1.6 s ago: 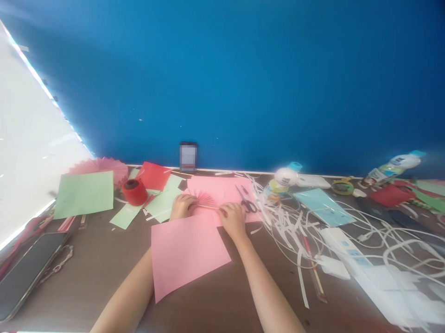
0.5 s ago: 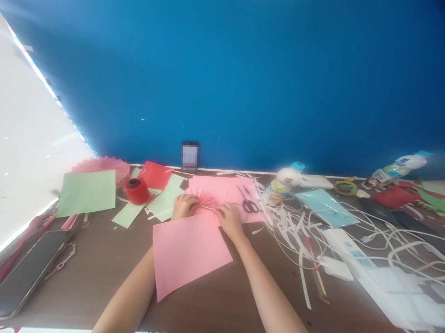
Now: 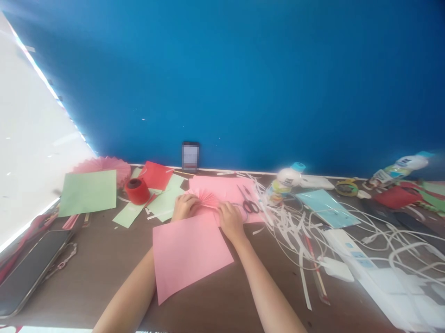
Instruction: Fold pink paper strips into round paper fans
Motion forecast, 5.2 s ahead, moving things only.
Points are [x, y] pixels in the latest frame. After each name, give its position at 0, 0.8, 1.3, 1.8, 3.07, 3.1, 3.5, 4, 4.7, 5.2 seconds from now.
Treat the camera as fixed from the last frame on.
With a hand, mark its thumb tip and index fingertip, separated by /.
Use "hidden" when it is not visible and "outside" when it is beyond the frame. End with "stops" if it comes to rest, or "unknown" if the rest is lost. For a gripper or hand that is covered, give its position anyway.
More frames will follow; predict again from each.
small pink pleated paper fan: [207, 199] [207, 197] [208, 191] [207, 189] [207, 190] [207, 190] [207, 189] [202, 192] stops
left hand: [198, 203]/[200, 203] [198, 202]/[202, 202] [201, 211]/[207, 205] [195, 203]/[201, 198] [190, 200]/[192, 201] [191, 201]/[193, 202] [195, 206]/[199, 208] [204, 211]/[210, 207] [205, 211]/[209, 203] [201, 217]/[212, 210]
right hand: [219, 208]/[217, 209] [221, 207]/[219, 209] [225, 208]/[221, 209] [224, 209]/[219, 208] [221, 212]/[217, 211] [222, 212]/[217, 210] [221, 212]/[217, 209] [215, 214]/[211, 209] stops

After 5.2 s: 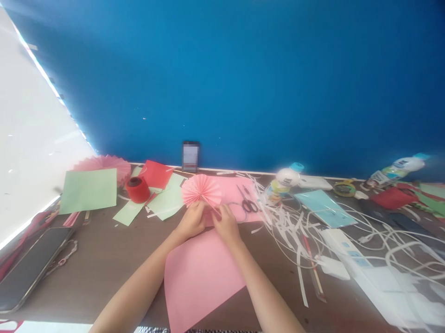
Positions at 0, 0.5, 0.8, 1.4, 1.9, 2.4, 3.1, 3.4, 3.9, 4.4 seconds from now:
small pink pleated paper fan: [202, 192] [203, 195] [203, 198] [206, 197] [207, 198] [207, 205] [206, 189] [203, 185] [187, 178] [172, 180]
left hand: [201, 216]/[212, 209] [198, 202]/[201, 196] [198, 204]/[202, 198] [201, 202]/[206, 201] [201, 201]/[207, 202] [199, 204]/[200, 207] [201, 212]/[203, 215] [213, 207]/[213, 204] [182, 196]/[186, 195] [161, 198]/[167, 195]
right hand: [214, 212]/[213, 209] [218, 211]/[215, 210] [219, 211]/[217, 213] [224, 209]/[221, 212] [224, 210]/[221, 212] [221, 213]/[219, 216] [220, 209]/[217, 208] [216, 212]/[212, 206] [209, 219]/[204, 209] [211, 219]/[204, 214]

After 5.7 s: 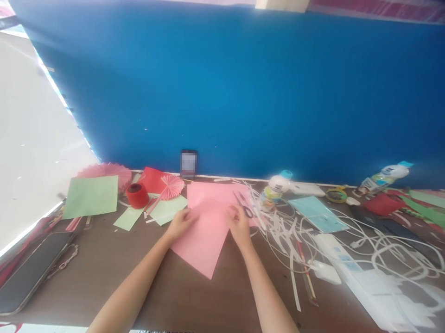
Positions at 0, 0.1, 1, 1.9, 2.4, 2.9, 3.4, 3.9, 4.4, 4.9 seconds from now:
pink paper sheet: [203, 233] [203, 231] [202, 245] [201, 249] [203, 247] [207, 255] [207, 251] [202, 259] [201, 245] [203, 224]
left hand: [198, 217]/[194, 222] [195, 214]/[195, 216] [191, 208]/[195, 206] [189, 209]/[189, 210] [195, 211]/[195, 209] [199, 218]/[198, 215] [198, 215]/[198, 214] [200, 218]/[198, 216] [195, 212]/[195, 205] [192, 209]/[195, 208]
right hand: [226, 212]/[229, 204] [227, 211]/[230, 205] [224, 213]/[221, 207] [224, 216]/[219, 217] [221, 212]/[221, 208] [216, 216]/[216, 216] [221, 213]/[220, 211] [211, 220]/[210, 224] [218, 216]/[218, 214] [223, 213]/[220, 210]

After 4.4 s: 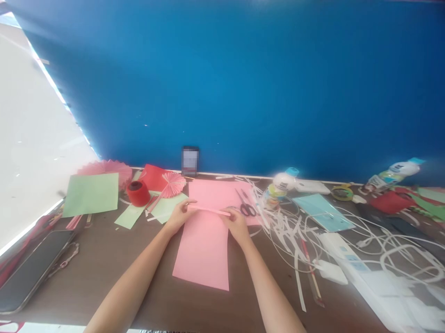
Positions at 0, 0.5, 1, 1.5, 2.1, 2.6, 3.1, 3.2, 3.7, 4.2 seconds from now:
pink paper sheet: [204, 244] [205, 223] [203, 210] [209, 211] [209, 211] [209, 209] [208, 209] [208, 209] [210, 213] [214, 217]
left hand: [197, 210]/[197, 203] [194, 207]/[197, 206] [191, 204]/[191, 197] [195, 207]/[197, 211] [195, 206]/[191, 200] [196, 207]/[197, 203] [197, 208]/[199, 203] [198, 209]/[200, 204] [199, 214]/[201, 206] [202, 214]/[201, 208]
right hand: [221, 214]/[220, 212] [226, 212]/[223, 208] [223, 216]/[222, 203] [228, 210]/[231, 202] [227, 210]/[233, 198] [225, 210]/[226, 213] [225, 211]/[225, 211] [225, 211]/[225, 210] [230, 210]/[233, 207] [234, 208]/[237, 205]

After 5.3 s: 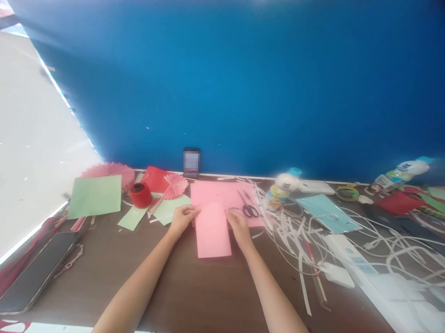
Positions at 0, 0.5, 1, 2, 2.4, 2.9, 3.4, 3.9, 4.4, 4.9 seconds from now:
pink paper sheet: [212, 229] [213, 234] [213, 234] [213, 234] [212, 234] [211, 237] [209, 234] [211, 231] [212, 224] [212, 218]

